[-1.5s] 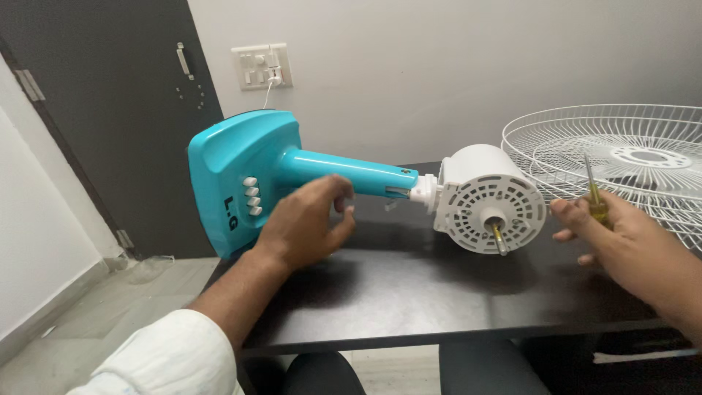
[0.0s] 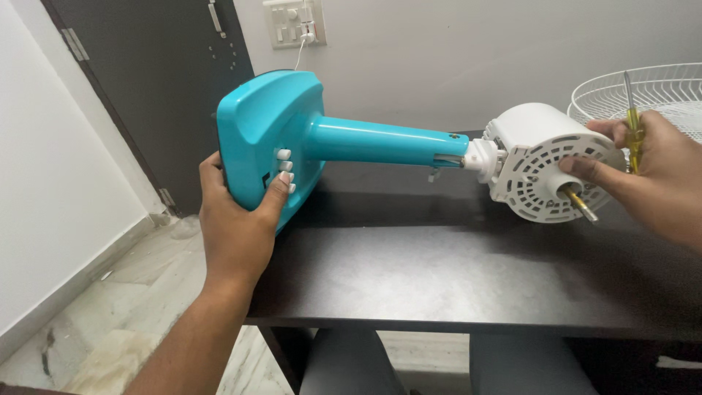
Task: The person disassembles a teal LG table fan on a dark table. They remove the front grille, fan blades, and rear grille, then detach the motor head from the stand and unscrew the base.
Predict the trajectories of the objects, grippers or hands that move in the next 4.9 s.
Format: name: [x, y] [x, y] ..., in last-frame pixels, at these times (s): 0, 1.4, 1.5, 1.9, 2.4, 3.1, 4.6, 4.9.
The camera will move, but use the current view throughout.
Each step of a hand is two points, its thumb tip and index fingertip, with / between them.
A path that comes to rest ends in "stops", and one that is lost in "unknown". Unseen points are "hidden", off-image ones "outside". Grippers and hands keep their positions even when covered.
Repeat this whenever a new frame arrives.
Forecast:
yellow screwdriver: [634, 129] [676, 122] [677, 123] [675, 123] [672, 121] [648, 117] [675, 17] [674, 37]
left hand: [285, 175]/[240, 156] [247, 163]/[212, 155] [233, 160]/[207, 156] [261, 196]/[257, 205] outside [355, 362]/[357, 337] [395, 284]/[390, 270] [387, 267]/[396, 265]
right hand: [568, 159]/[598, 145] [613, 124]/[644, 136] [617, 123]/[645, 134] [620, 127]/[647, 138] [623, 127]/[648, 139] [604, 122]/[626, 135] [644, 56]/[685, 40] [640, 73]/[678, 60]

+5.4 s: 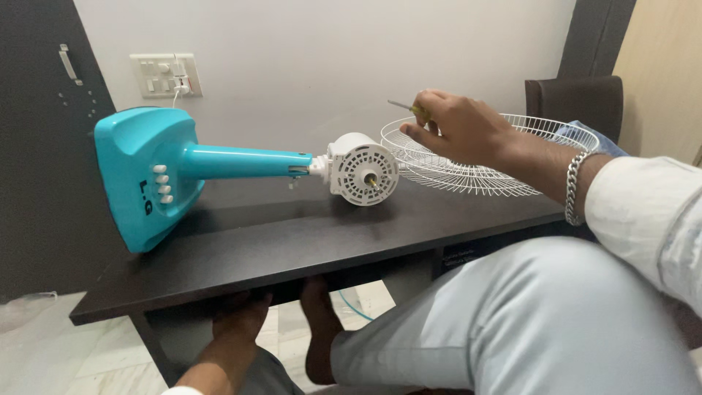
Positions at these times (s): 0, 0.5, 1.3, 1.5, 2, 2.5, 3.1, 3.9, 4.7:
yellow screwdriver: [418, 111] [423, 145] [415, 128] [433, 126] [483, 107] [507, 116] [527, 122] [523, 130] [398, 140]
black round cap nut: hidden [286, 369] [376, 143] [393, 125] [432, 117] [488, 117] [502, 144] [500, 164] hidden
left hand: [268, 308]/[261, 291] [270, 390]/[298, 356] [358, 148]/[363, 134] [375, 123]/[381, 112] [327, 152]/[314, 133] [315, 171]/[288, 156] [289, 160]/[275, 152] [271, 141]/[263, 129] [158, 150]/[164, 103]
right hand: [405, 130]/[425, 125] [405, 154]/[425, 161] [398, 120]/[382, 129] [416, 114]/[400, 120] [448, 126]/[448, 114] [492, 130]/[496, 120] [508, 142]/[512, 137] [502, 150]/[511, 144] [374, 166]/[390, 151]

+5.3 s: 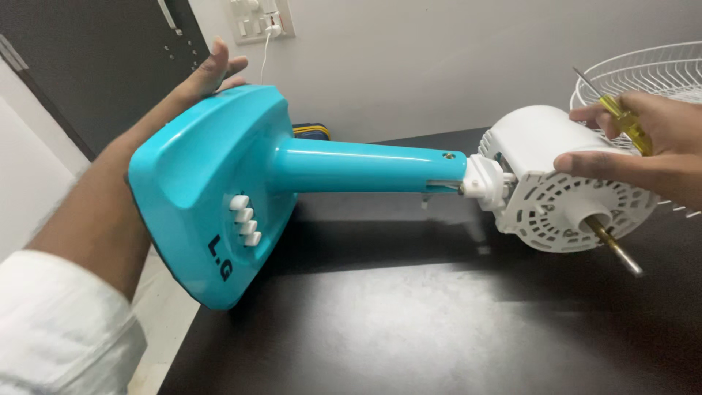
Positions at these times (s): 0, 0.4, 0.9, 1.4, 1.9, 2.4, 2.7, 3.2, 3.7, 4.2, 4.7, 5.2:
teal table fan body with white motor: [340, 167] [338, 154] [338, 156] [345, 158] [337, 158] [326, 158] [314, 156] [342, 204] [456, 217] [452, 180] [434, 178] [411, 177]
yellow screwdriver: [620, 115] [637, 108] [631, 106] [659, 103] [642, 103] [570, 71] [540, 76] [515, 67] [602, 58] [650, 59] [635, 83] [603, 115]
white power cord: hidden hidden hidden hidden hidden hidden hidden hidden hidden hidden [278, 213] [226, 234]
left hand: [223, 44]/[251, 55] [240, 59]/[262, 62] [218, 53]/[234, 50] [162, 43]/[211, 26] [84, 36]/[205, 127] [161, 41]/[240, 87] [158, 50]/[213, 64] [231, 132]/[252, 102] [348, 155]/[310, 122] [412, 142]/[323, 133] [270, 165]/[293, 181] [233, 179]/[219, 197]
right hand: [562, 161]/[592, 131] [578, 147]/[608, 129] [568, 156]/[604, 115] [590, 157]/[619, 115] [577, 167]/[605, 120] [547, 125]/[576, 94] [513, 138]/[545, 114] [507, 108]/[521, 89] outside/[529, 53] [545, 139]/[608, 103] [536, 152]/[551, 74] [516, 183]/[556, 125]

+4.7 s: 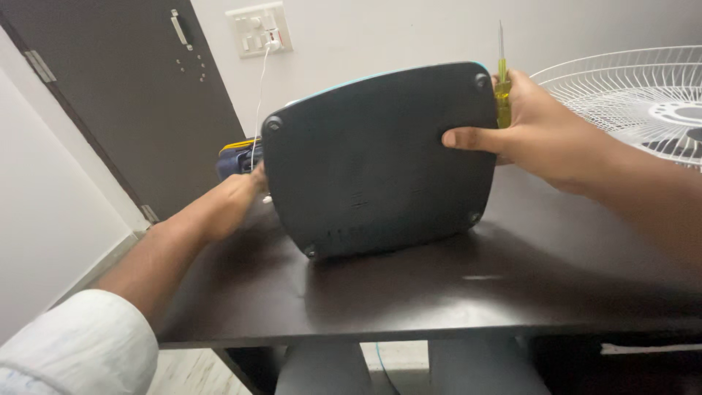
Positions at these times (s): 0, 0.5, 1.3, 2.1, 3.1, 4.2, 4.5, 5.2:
teal table fan body with white motor: [378, 161] [364, 163] [367, 167] [347, 151] [362, 182] [350, 196] [349, 214] [356, 221]
yellow screwdriver: [502, 88] [492, 111] [642, 116] outside [495, 111] hidden hidden hidden
white wire fan grilles: [647, 110] [647, 110] [661, 136] [686, 123] [591, 123] stops
white power cord: [267, 200] [225, 219] [245, 230] [243, 217] [238, 238] stops
left hand: [259, 161]/[280, 178] [230, 174]/[219, 192] [295, 210]/[289, 157] [291, 189]/[296, 148] [281, 219]/[296, 164] [266, 184]/[264, 181] [261, 195]/[257, 191] [269, 200]/[261, 195]
right hand: [439, 136]/[458, 84] [434, 161]/[469, 121] [616, 206]/[650, 140] [680, 191]/outside [437, 208]/[460, 117] [503, 119]/[429, 137] [519, 153]/[445, 163] [546, 159]/[448, 161]

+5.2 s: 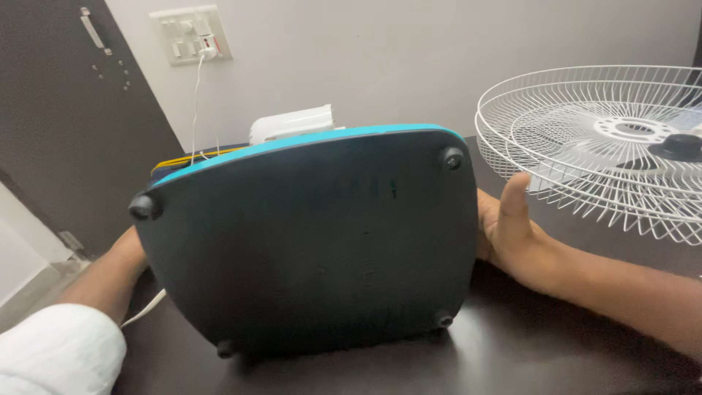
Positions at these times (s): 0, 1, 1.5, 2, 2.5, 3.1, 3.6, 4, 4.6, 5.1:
teal table fan body with white motor: [313, 241] [352, 199] [331, 199] [321, 201] [318, 190] [321, 183] [306, 187] [335, 179] [349, 186] [356, 186]
yellow screwdriver: hidden [510, 143] [473, 121] [485, 129] [453, 145] [458, 183] [453, 184] [450, 166] [533, 119] [385, 193]
left hand: [213, 216]/[205, 209] [218, 218]/[239, 154] [238, 236]/[225, 146] [106, 94]/[235, 131] [273, 135]/[271, 148] [296, 151]/[286, 157] [299, 143]/[288, 147] [306, 147]/[297, 150] [281, 28]/[348, 51] [345, 104]/[390, 67]
right hand: [526, 180]/[413, 174] [455, 218]/[471, 137] [429, 194]/[444, 124] [437, 185]/[462, 132] [463, 155]/[457, 161] [446, 204]/[443, 182] [469, 208]/[455, 194] [471, 182]/[452, 180] [553, 122]/[508, 125] [418, 216]/[388, 198]

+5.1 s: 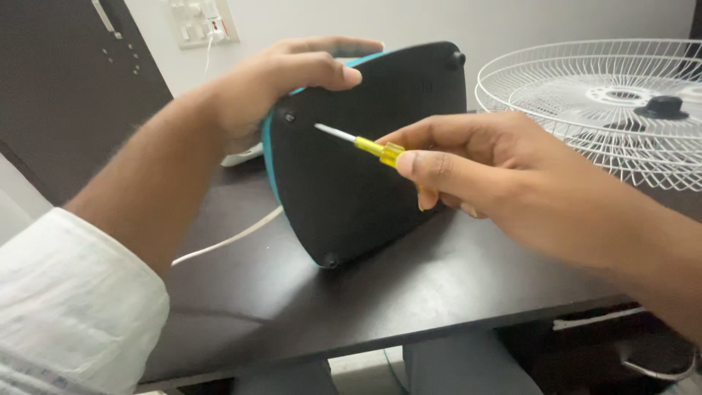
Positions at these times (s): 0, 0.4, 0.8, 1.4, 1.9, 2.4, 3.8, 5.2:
yellow screwdriver: [382, 151] [368, 149] [370, 139] [358, 137] [349, 133] [356, 134] [374, 119] [363, 137]
left hand: [347, 79]/[381, 52] [350, 85]/[380, 60] [346, 88]/[375, 62] [345, 89]/[375, 62] [345, 90]/[375, 63] [346, 85]/[378, 60] [351, 89]/[380, 70] [348, 89]/[380, 61]
right hand: [409, 165]/[384, 158] [394, 164]/[371, 154] [380, 151]/[365, 144] [353, 147]/[358, 135] [361, 125]/[403, 170] [362, 157]/[347, 129] [395, 103]/[378, 80] [379, 123]/[389, 141]

